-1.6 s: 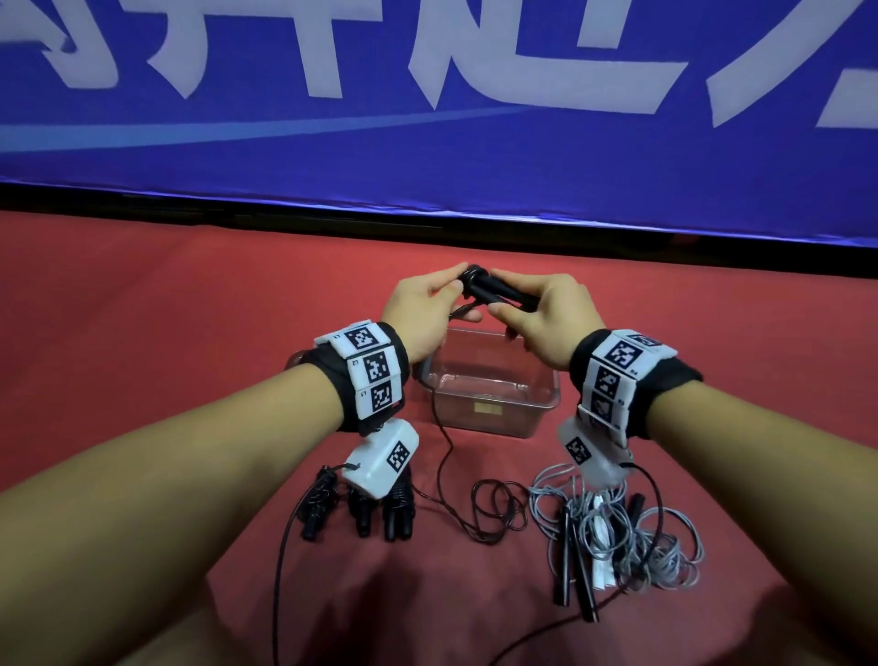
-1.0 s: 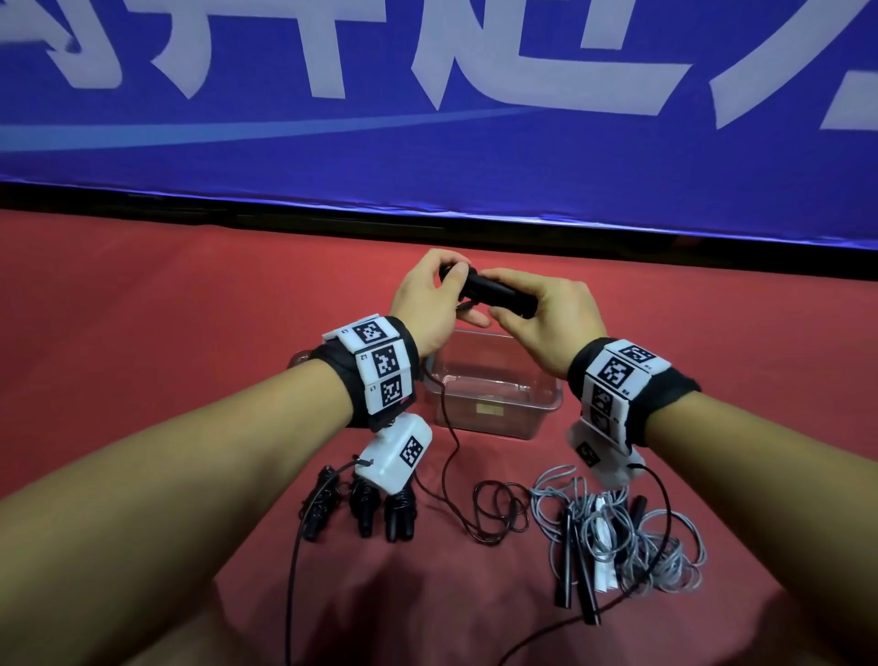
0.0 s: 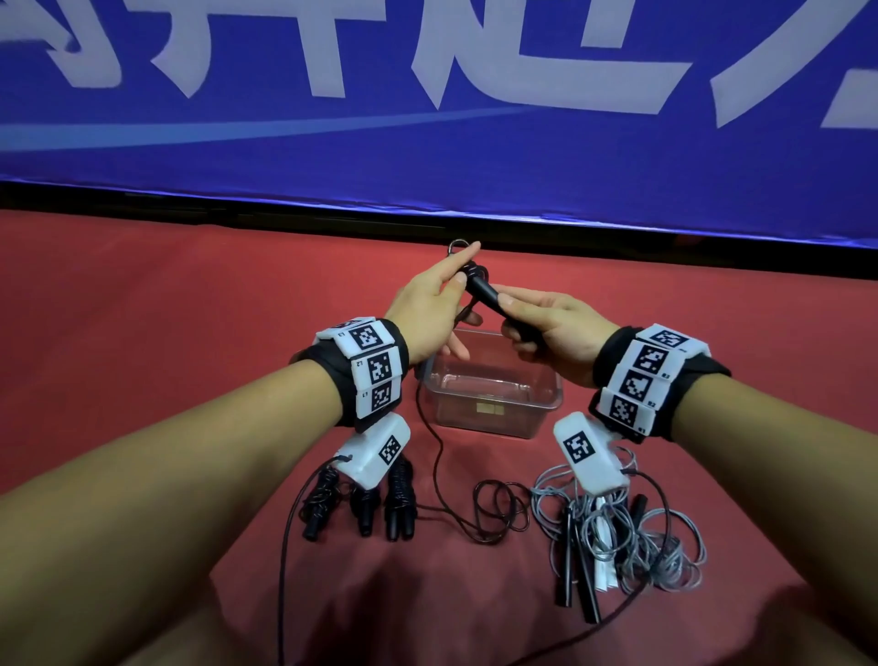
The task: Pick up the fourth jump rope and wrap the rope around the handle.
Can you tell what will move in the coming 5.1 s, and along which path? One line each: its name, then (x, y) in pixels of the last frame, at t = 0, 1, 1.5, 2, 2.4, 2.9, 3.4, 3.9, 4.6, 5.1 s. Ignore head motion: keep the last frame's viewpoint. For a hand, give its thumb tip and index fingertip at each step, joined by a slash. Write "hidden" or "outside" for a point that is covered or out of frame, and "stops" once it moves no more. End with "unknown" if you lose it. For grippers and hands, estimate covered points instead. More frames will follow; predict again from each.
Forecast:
black jump rope: (491, 295) (491, 286) (483, 276) (489, 290) (488, 284) (495, 281) (492, 282) (500, 277) (490, 281) (482, 298)
left hand: (463, 272)/(483, 239) (468, 263)/(487, 248) (456, 247)/(451, 262) (463, 256)/(457, 267) (468, 254)/(463, 266) (476, 282)/(464, 252) (472, 256)/(484, 269) (487, 277)/(471, 262) (473, 259)/(468, 263) (461, 269)/(465, 278)
right hand: (498, 296)/(478, 288) (503, 275)/(474, 266) (495, 288)/(483, 245) (480, 306)/(473, 282) (491, 290)/(478, 288) (494, 300)/(493, 262) (488, 298)/(488, 282) (515, 266)/(487, 258) (494, 292)/(489, 252) (473, 319)/(490, 274)

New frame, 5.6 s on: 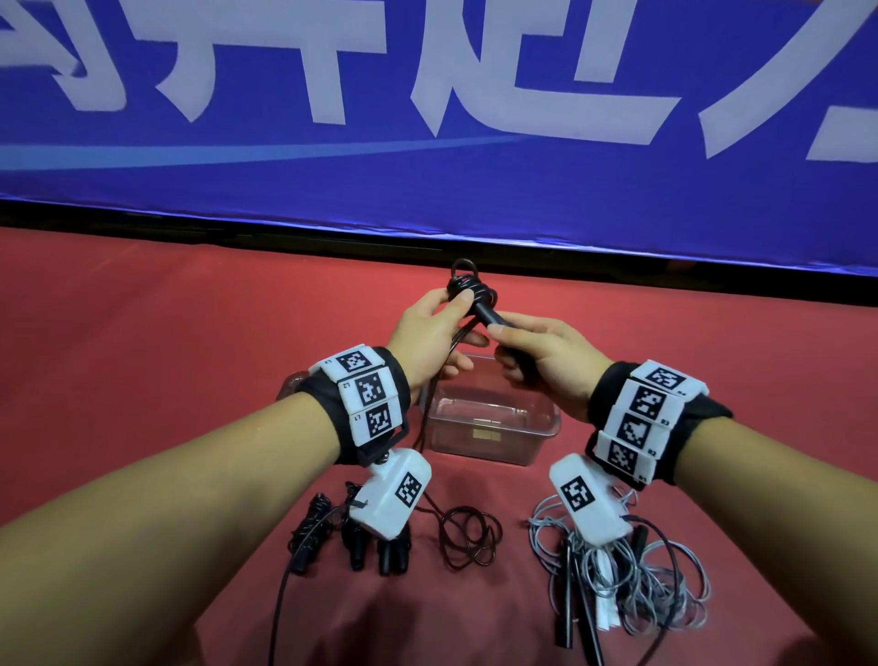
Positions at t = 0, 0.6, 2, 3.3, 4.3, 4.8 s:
left hand: (466, 289)/(470, 295) (467, 292)/(468, 294) (462, 298)/(457, 293) (474, 296)/(468, 272) (474, 304)/(467, 265) (474, 301)/(453, 282)
right hand: (488, 331)/(471, 328) (486, 341)/(479, 285) (480, 342)/(482, 298) (480, 343)/(490, 305) (504, 326)/(504, 303) (496, 312)/(490, 325)

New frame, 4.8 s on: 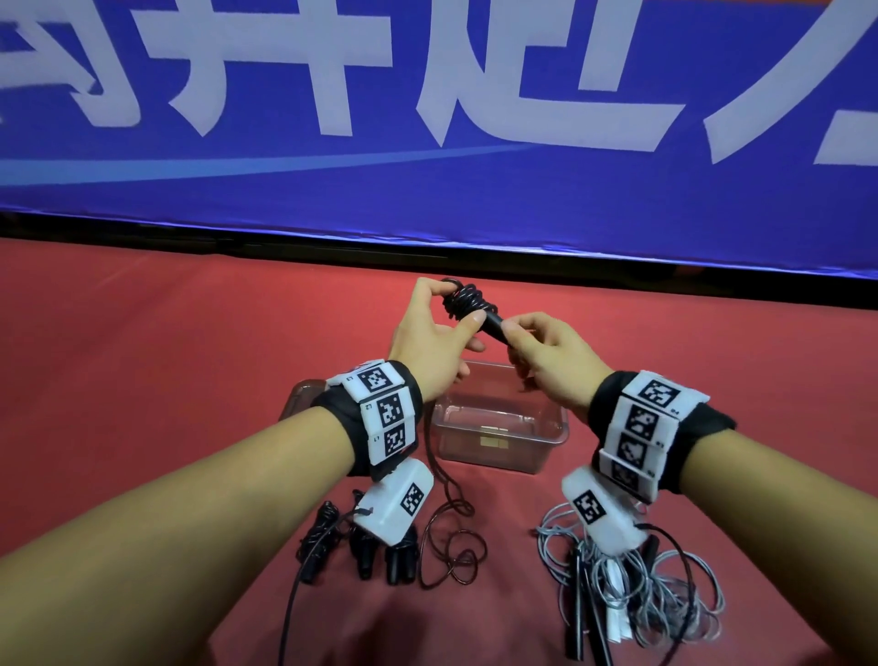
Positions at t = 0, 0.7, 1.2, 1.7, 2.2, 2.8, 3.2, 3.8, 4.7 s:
black jump rope: (488, 320) (505, 308) (497, 316) (491, 329) (491, 320) (491, 334) (490, 322) (489, 327) (493, 316)
left hand: (480, 310)/(459, 290) (487, 303)/(452, 272) (478, 305)/(467, 282) (469, 308)/(463, 291) (468, 314)/(468, 272) (479, 321)/(477, 292) (481, 310)/(471, 271) (478, 313)/(466, 271) (482, 315)/(474, 269)
right hand: (502, 321)/(496, 333) (507, 323)/(523, 311) (499, 342)/(522, 315) (508, 317)/(492, 346) (510, 318)/(484, 313) (485, 358)/(501, 345) (495, 335)/(504, 332) (497, 345)/(499, 318) (508, 324)/(504, 321)

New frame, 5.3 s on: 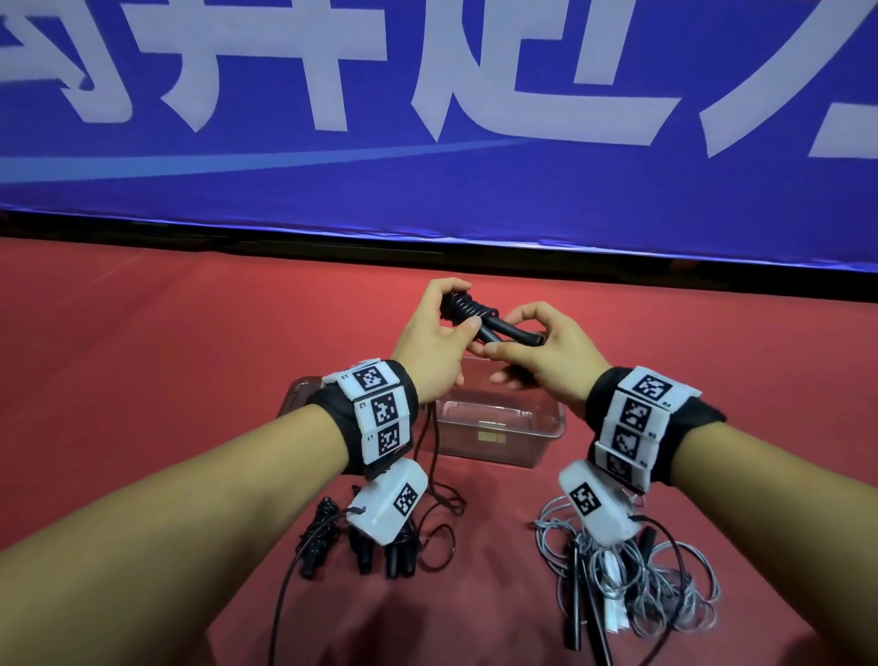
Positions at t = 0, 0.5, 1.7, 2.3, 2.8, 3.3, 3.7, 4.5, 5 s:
black jump rope: (487, 321) (493, 317) (493, 310) (499, 308) (477, 323) (490, 307) (493, 303) (494, 312) (495, 297)
left hand: (469, 318)/(469, 290) (479, 316)/(463, 258) (482, 302)/(461, 276) (488, 313)/(446, 268) (469, 302)/(439, 295) (478, 292)/(448, 260) (486, 306)/(452, 273) (485, 305)/(426, 263) (486, 293)/(430, 260)
right hand: (486, 338)/(507, 324) (518, 313)/(507, 325) (493, 335)/(505, 328) (502, 337)/(514, 308) (495, 321)/(494, 316) (506, 304)/(478, 329) (501, 319)/(502, 328) (515, 300)/(493, 331) (509, 305)/(498, 295)

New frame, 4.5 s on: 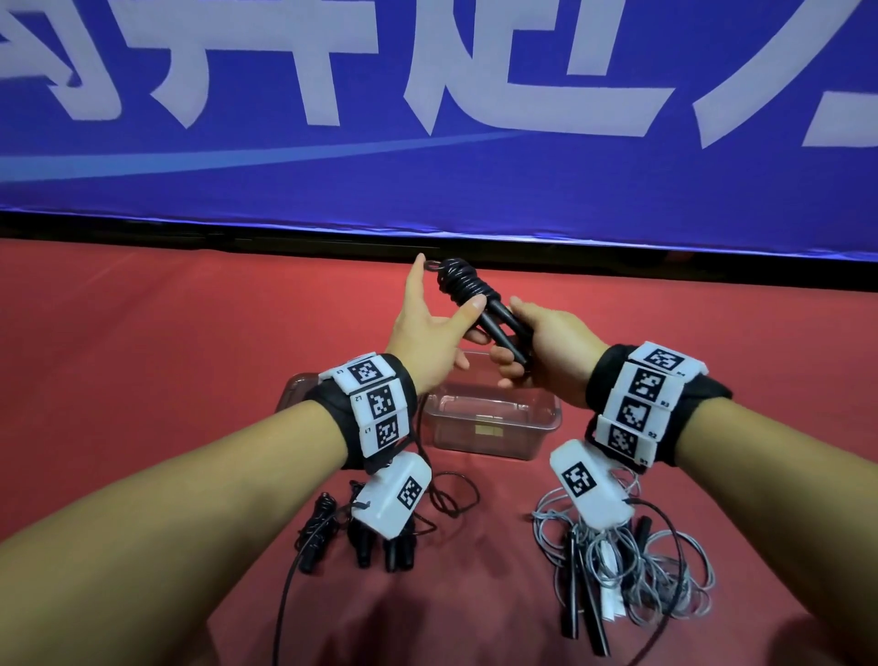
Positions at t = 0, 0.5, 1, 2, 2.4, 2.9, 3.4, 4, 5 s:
black jump rope: (487, 305) (488, 290) (481, 302) (478, 311) (475, 320) (483, 298) (476, 306) (481, 289) (477, 312)
left hand: (477, 298)/(418, 256) (478, 286)/(422, 254) (483, 304)/(451, 251) (477, 296)/(451, 271) (467, 303)/(443, 282) (471, 303)/(442, 261) (479, 302)/(440, 267) (477, 288)/(433, 280) (469, 305)/(447, 271)
right hand: (507, 292)/(486, 323) (502, 298)/(490, 287) (479, 336)/(493, 315) (479, 334)/(491, 308) (502, 312)/(474, 317) (502, 301)/(490, 290) (479, 333)/(484, 305) (484, 315)/(476, 316) (494, 310)/(475, 328)

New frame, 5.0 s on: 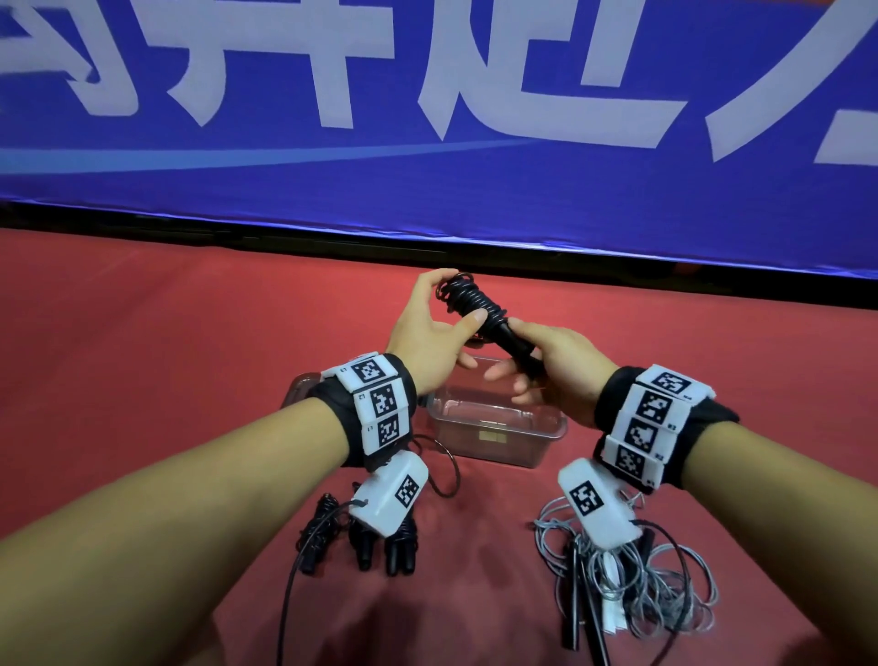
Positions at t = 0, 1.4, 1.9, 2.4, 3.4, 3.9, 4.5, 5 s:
black jump rope: (490, 319) (481, 318) (492, 305) (490, 312) (510, 295) (501, 306) (499, 312) (499, 299)
left hand: (482, 311)/(461, 277) (474, 289)/(444, 291) (476, 294)/(424, 274) (479, 297)/(466, 285) (489, 340)/(490, 264) (494, 300)/(476, 245) (488, 312)/(489, 269) (493, 292)/(455, 241)
right hand: (507, 317)/(487, 334) (501, 315)/(494, 319) (507, 313)/(507, 292) (498, 328)/(499, 287) (528, 306)/(522, 277) (503, 325)/(506, 280) (526, 307)/(506, 315) (524, 307)/(518, 286)

